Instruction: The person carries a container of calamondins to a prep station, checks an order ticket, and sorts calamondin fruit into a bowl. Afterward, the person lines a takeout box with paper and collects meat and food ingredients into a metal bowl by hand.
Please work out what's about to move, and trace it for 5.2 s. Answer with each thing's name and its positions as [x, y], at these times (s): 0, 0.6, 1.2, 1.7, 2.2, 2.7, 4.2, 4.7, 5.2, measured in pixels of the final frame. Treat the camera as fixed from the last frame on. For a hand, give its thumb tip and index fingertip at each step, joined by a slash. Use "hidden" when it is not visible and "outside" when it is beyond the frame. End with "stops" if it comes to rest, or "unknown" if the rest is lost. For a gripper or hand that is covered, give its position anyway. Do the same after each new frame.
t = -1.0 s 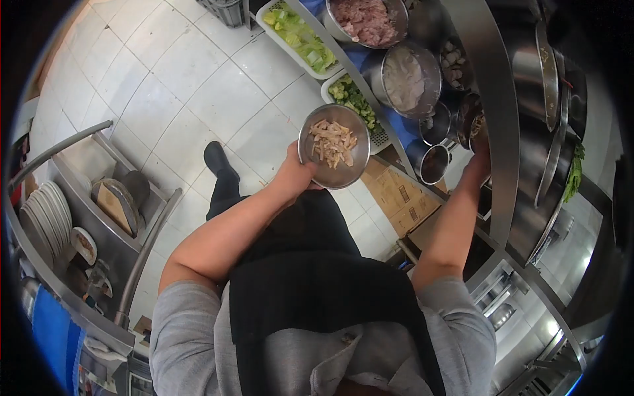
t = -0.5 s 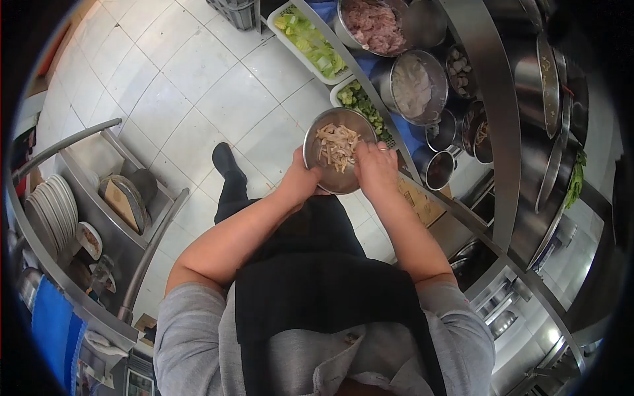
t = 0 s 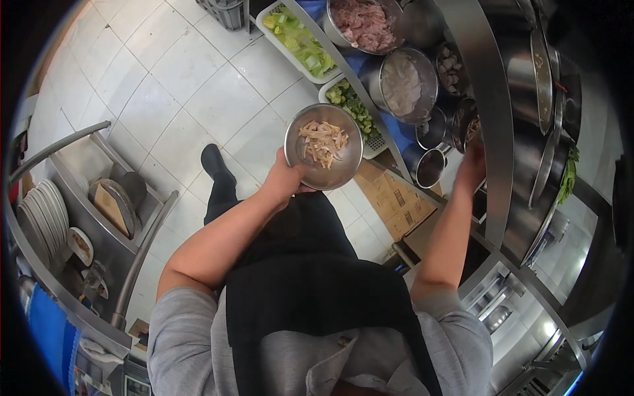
small metal bowl with shredded meat: [323, 147] [303, 149] [307, 140] [311, 141] [320, 136] [312, 130] [313, 143] [312, 149] [314, 150]
handful of white food slices: hidden hidden hidden hidden [461, 81] [409, 94] [312, 164] [294, 159] [292, 148]
left hand: [306, 165]/[297, 145] [283, 171]/[276, 148] [286, 160]/[279, 138] [293, 160]/[283, 139] [299, 155]/[293, 135] [293, 152]/[284, 130] [288, 169]/[283, 143] [289, 174]/[282, 145] [289, 174]/[282, 144]
right hand: [469, 141]/[475, 139] [438, 57]/[445, 57] [452, 63]/[454, 60] [440, 63]/[442, 57] [460, 71]/[464, 63] [413, 94]/[420, 82] [325, 174]/[304, 151] [313, 163]/[303, 148] [300, 133]/[306, 115]

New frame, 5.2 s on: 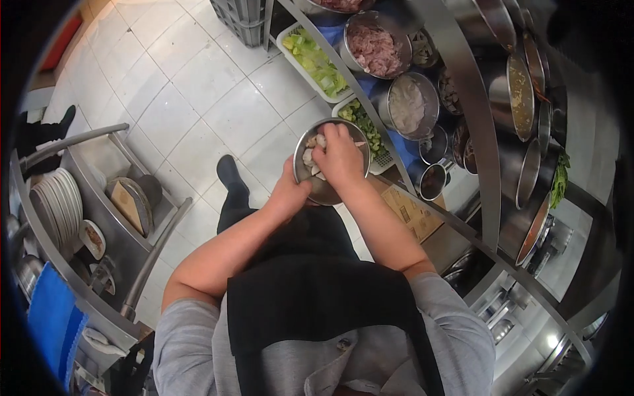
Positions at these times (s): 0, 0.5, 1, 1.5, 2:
small metal bowl with shredded meat: [331, 161] [318, 159] [306, 158] [297, 158] [305, 151]
handful of white food slices: [312, 158] [306, 165] [296, 162] [288, 164] [296, 156]
left hand: [309, 181]/[303, 155] [301, 180]/[292, 159] [288, 181]/[283, 161] [284, 181]/[276, 163] [291, 173]/[284, 155]
right hand: [319, 146]/[325, 130] [446, 101]/[454, 95] [416, 38]/[422, 29] [412, 26]/[413, 23] [426, 44]/[429, 44]

